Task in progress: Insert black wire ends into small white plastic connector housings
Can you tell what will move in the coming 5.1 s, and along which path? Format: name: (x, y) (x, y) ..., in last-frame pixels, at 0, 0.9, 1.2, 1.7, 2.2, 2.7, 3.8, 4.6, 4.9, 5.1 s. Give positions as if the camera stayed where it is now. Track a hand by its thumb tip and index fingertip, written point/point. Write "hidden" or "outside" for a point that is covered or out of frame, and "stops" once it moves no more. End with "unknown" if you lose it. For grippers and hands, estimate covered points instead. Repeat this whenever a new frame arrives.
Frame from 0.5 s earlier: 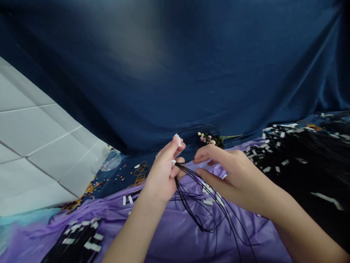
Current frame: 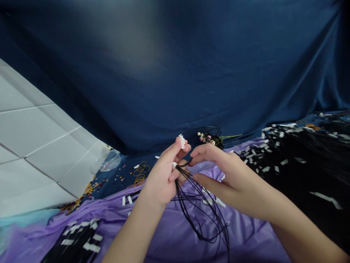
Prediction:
bundle of black wires with white connector: (189, 188) (184, 183) (183, 181) (194, 191) (193, 192) (190, 192) (191, 193) (198, 198) stops
small white connector housing: (182, 141) (170, 138) (165, 137) (186, 144) (189, 146) (183, 144) (187, 145) (198, 150) stops
single thin black wire: hidden (233, 148) (271, 125) (209, 151) (218, 144) (216, 148) (218, 154) (211, 153) stops
left hand: (182, 135)/(186, 142) (169, 134)/(173, 140) (165, 134)/(169, 140) (188, 138)/(188, 149) (192, 141)/(190, 153) (185, 138)/(186, 149) (189, 142)/(187, 149) (204, 149)/(198, 160) (205, 152)/(202, 161) (206, 152)/(203, 161)
right hand: (197, 175)/(189, 160) (238, 146)/(238, 128) (277, 123)/(315, 95) (218, 160)/(223, 142) (225, 153)/(248, 138) (223, 156)/(238, 145) (221, 156)/(232, 149) (223, 155)/(222, 167) (223, 157)/(222, 166) (225, 158)/(220, 164)

